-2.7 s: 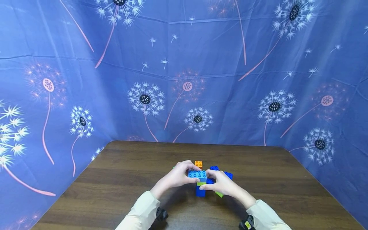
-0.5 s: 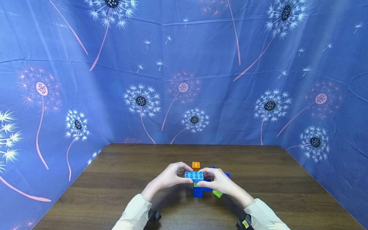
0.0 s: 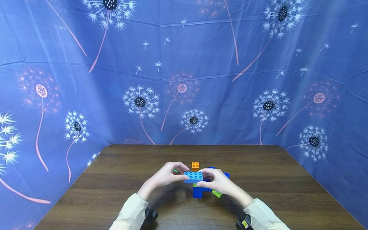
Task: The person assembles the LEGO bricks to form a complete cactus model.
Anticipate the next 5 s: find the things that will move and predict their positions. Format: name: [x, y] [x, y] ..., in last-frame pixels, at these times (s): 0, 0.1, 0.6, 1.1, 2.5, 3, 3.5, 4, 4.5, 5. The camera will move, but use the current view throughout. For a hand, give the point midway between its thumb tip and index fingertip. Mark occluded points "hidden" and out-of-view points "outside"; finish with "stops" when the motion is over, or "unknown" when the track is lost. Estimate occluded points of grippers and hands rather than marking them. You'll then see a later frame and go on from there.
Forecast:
left hand: [191, 176] [191, 176] [188, 169] [184, 166] [181, 169] [180, 172] [178, 174] [179, 174] [179, 173] [179, 171]

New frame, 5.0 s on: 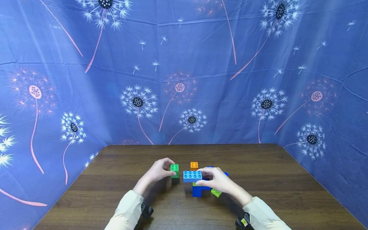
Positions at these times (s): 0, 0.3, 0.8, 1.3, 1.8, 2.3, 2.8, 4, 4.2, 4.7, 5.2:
green 2x2 brick: [175, 171] [175, 169] [176, 167] [176, 166] [179, 165] [182, 167] [183, 169] stops
left hand: [178, 171] [178, 169] [180, 166] [179, 164] [182, 164] [186, 166] [187, 168] [187, 170] [187, 171] [189, 172] [192, 175]

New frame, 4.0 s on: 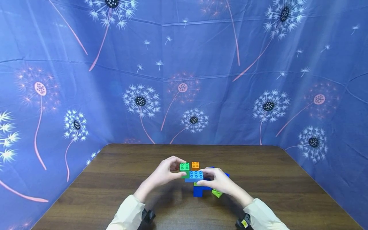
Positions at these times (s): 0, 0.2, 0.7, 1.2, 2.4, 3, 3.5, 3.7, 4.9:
left hand: [189, 170] [189, 171] [191, 172] [194, 175] [194, 180] stops
right hand: [200, 180] [200, 181] [199, 181] [198, 182] [197, 182] [197, 182] [200, 183] [203, 185] [219, 190]

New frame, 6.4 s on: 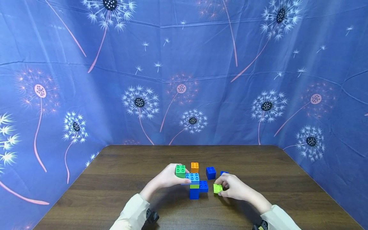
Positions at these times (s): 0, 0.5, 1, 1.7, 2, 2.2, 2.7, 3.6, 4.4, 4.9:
flat lime green brick: [218, 188] [216, 183] [212, 181] [207, 182] stops
right hand: [220, 192] [218, 185] [214, 183] [210, 184] [210, 185] [210, 186] [210, 187] [210, 186] [217, 181] [221, 172]

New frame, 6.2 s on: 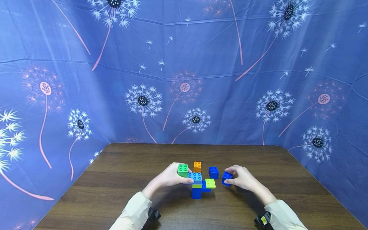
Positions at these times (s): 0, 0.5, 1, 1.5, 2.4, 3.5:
dark blue 2x2 brick: [227, 179] [227, 180] [227, 179] [225, 176] [220, 175] [214, 177]
right hand: [229, 179] [229, 179] [230, 179] [228, 174] [222, 174] [218, 177]

